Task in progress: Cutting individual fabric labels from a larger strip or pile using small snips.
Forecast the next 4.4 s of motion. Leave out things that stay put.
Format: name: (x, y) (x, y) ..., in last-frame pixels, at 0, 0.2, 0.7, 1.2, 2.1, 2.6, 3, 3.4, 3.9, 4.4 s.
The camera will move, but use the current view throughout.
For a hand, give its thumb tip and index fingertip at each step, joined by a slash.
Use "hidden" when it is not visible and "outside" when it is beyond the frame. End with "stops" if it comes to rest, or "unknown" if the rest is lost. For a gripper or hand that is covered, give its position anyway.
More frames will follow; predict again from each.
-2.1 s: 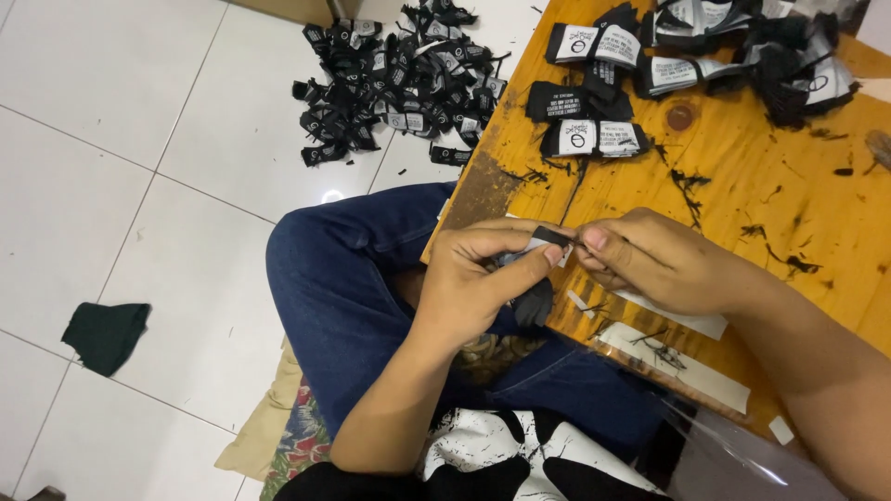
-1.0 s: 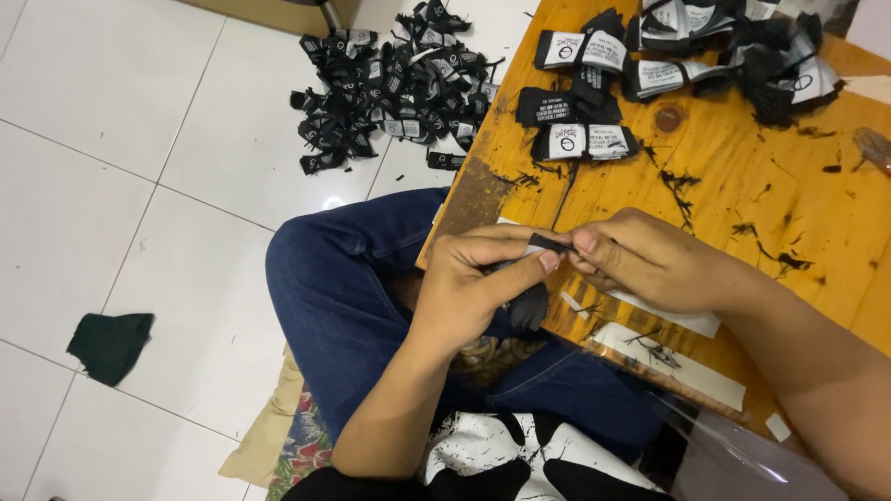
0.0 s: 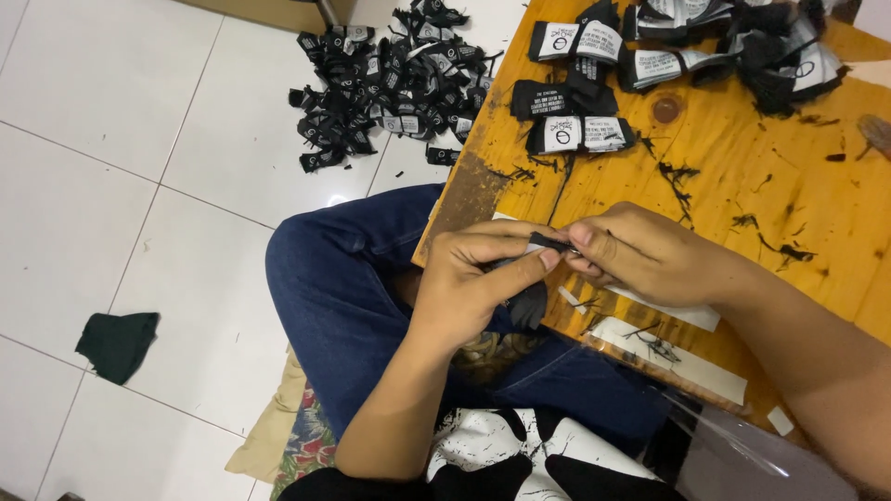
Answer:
bundle of black and white fabric labels: (528, 276) (529, 275) (531, 274) (530, 273) (528, 272) (529, 271) (530, 270) (517, 261) (520, 261) (526, 259)
small black thread snips: (572, 250) (573, 251) (573, 250) (572, 249) (567, 248) (570, 246) (571, 241) (569, 237) (565, 238) (588, 216)
left hand: (549, 263)/(556, 248) (551, 263)/(558, 246) (553, 262)/(560, 243) (553, 261)/(559, 246) (555, 260)/(554, 250) (557, 261)/(556, 251) (555, 258)/(554, 252) (540, 245)/(535, 251) (537, 244)/(539, 245) (547, 240)/(546, 243)
right hand: (574, 236)/(594, 285) (575, 234)/(599, 284) (575, 231)/(605, 281) (575, 233)/(608, 281) (568, 216)/(607, 277) (568, 215)/(610, 279) (573, 211)/(612, 271) (573, 205)/(610, 268) (575, 226)/(607, 279) (587, 214)/(585, 247)

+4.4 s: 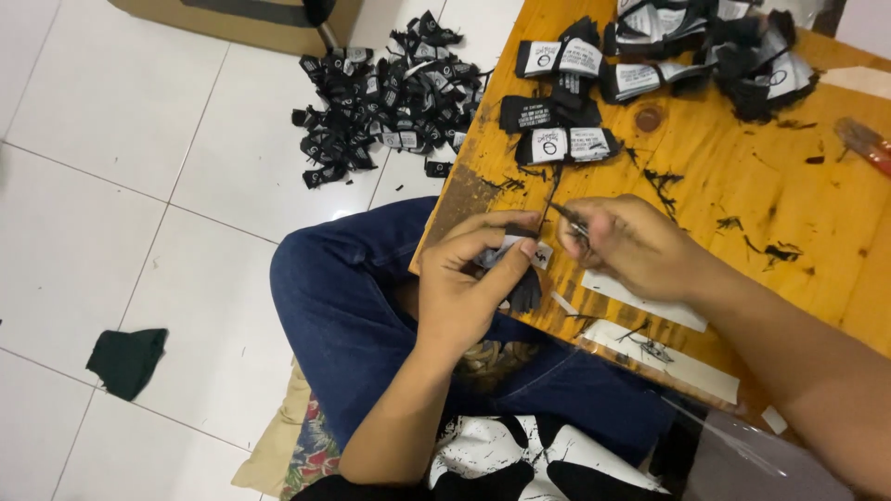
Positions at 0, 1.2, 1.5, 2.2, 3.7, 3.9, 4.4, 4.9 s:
small black thread snips: (575, 221) (585, 244) (580, 236) (599, 216) (596, 209) (595, 209) (616, 190) (626, 178)
left hand: (535, 246)/(534, 248) (506, 250)/(476, 175) (520, 259)/(490, 175) (524, 238)/(509, 202) (536, 255)/(542, 250) (536, 256)/(543, 252) (533, 258)/(539, 255) (529, 251)/(534, 251)
right hand: (573, 219)/(574, 252) (529, 268)/(535, 250) (528, 252)/(536, 235) (543, 225)/(549, 214) (552, 232)/(547, 222) (551, 236)/(547, 226) (575, 216)/(570, 212) (600, 193)/(587, 199)

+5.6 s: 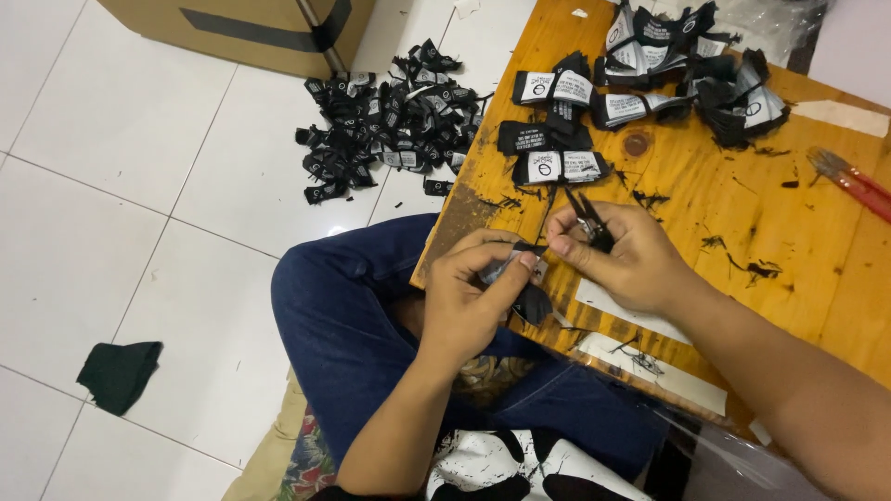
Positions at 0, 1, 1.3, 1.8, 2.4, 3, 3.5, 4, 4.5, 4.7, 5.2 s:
bundle of black and white fabric labels: (521, 278) (518, 275) (519, 281) (518, 277) (527, 278) (513, 268) (503, 263) stops
small black thread snips: (592, 225) (586, 227) (590, 227) (588, 217) (588, 215) (592, 219) (554, 239) (548, 244) stops
left hand: (529, 259)/(535, 266) (522, 257)/(535, 261) (530, 262)/(535, 248) (524, 260)/(515, 258) (517, 267)/(522, 296) (542, 264)/(536, 253) (530, 245)/(527, 241) stops
right hand: (547, 241)/(544, 233) (545, 265)/(542, 241) (544, 251)/(542, 244) (549, 246)/(548, 242) (554, 246)/(552, 238) (564, 241)/(560, 241) (568, 221)/(574, 280) (562, 222)/(583, 282) stops

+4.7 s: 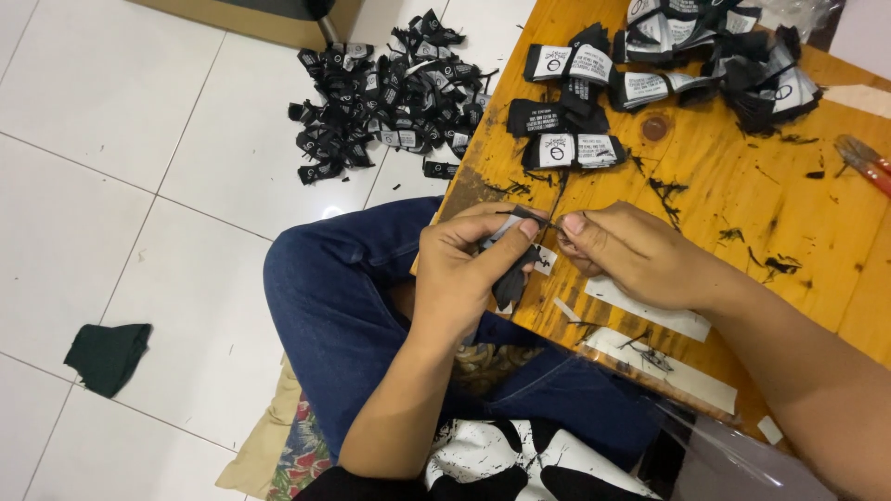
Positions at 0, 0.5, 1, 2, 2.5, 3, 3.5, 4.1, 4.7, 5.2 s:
bundle of black and white fabric labels: (511, 253) (510, 254) (510, 254) (518, 260) (520, 262) (518, 260) (518, 262) (519, 262) (521, 249) (530, 242)
small black thread snips: (557, 227) (557, 226) (558, 226) (558, 228) (559, 228) (557, 226) (558, 228) (557, 230) (587, 203) (612, 235)
left hand: (533, 228)/(532, 226) (533, 227)/(532, 223) (531, 227)/(531, 223) (546, 236)/(545, 231) (548, 238)/(545, 233) (544, 235)/(541, 230) (548, 238)/(546, 229) (551, 239)/(548, 233) (543, 231)/(545, 228) (527, 246)/(542, 194)
right hand: (570, 213)/(599, 272) (569, 208)/(598, 273) (573, 208)/(597, 268) (570, 210)/(597, 272) (572, 210)/(596, 270) (570, 208)/(601, 267) (571, 211)/(599, 270) (567, 210)/(601, 270) (603, 177)/(602, 242) (552, 258)/(550, 240)

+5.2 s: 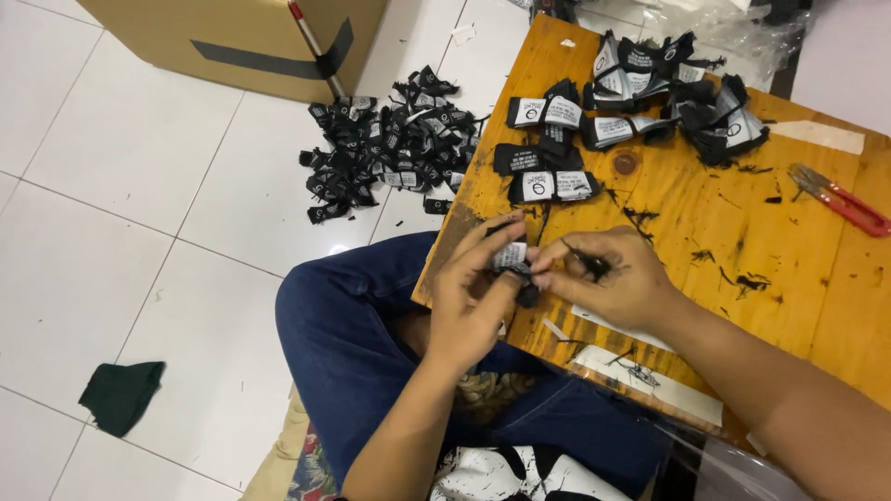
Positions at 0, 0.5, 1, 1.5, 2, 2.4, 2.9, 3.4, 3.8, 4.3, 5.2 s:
bundle of black and white fabric labels: (517, 269) (520, 268) (520, 264) (531, 275) (525, 242) (491, 214) (438, 201) (422, 197) stops
small black thread snips: (590, 262) (594, 246) (598, 238) (608, 251) (617, 226) (570, 176) (530, 218) (497, 212) (478, 197) stops
left hand: (514, 272)/(526, 226) (518, 267)/(495, 201) (496, 248)/(492, 199) (542, 272)/(538, 254) (538, 225)/(549, 209) (493, 193)/(504, 194) (452, 189)/(447, 196) (437, 183)/(433, 182) stops
right hand: (537, 283)/(536, 266) (533, 275)/(547, 251) (542, 256)/(549, 251) (552, 263)/(557, 254) (559, 243)/(557, 232) (526, 202)/(522, 197) (530, 209)/(505, 224) (505, 203)/(503, 252) (483, 187)/(461, 232) (492, 194)/(481, 241) (489, 189)/(500, 242)

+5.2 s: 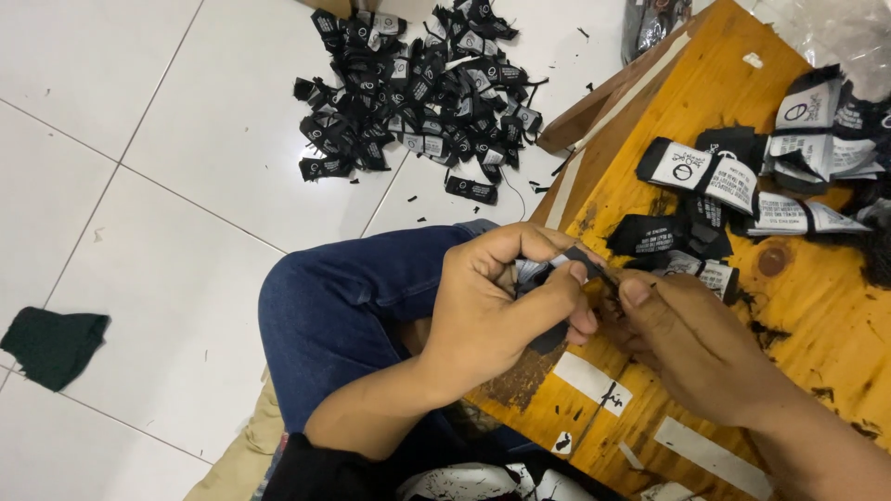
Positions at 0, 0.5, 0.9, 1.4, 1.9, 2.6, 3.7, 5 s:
bundle of black and white fabric labels: (547, 292) (551, 296) (555, 299) (560, 300) (558, 303) (558, 305) (562, 306) (594, 295)
small black thread snips: (608, 281) (612, 284) (613, 282) (616, 286) (613, 286) (614, 286) (629, 284) (714, 296)
left hand: (577, 281)/(567, 281) (580, 285)/(574, 285) (585, 286)/(581, 283) (590, 289)/(587, 288) (593, 292)/(586, 290) (592, 292)/(593, 288) (597, 294)/(603, 288) (618, 299)/(616, 203)
right hand: (632, 284)/(625, 349) (634, 282)/(596, 342) (636, 280)/(587, 338) (634, 281)/(599, 343) (632, 286)/(609, 347) (635, 287)/(621, 353) (659, 281)/(608, 337) (623, 293)/(644, 274)

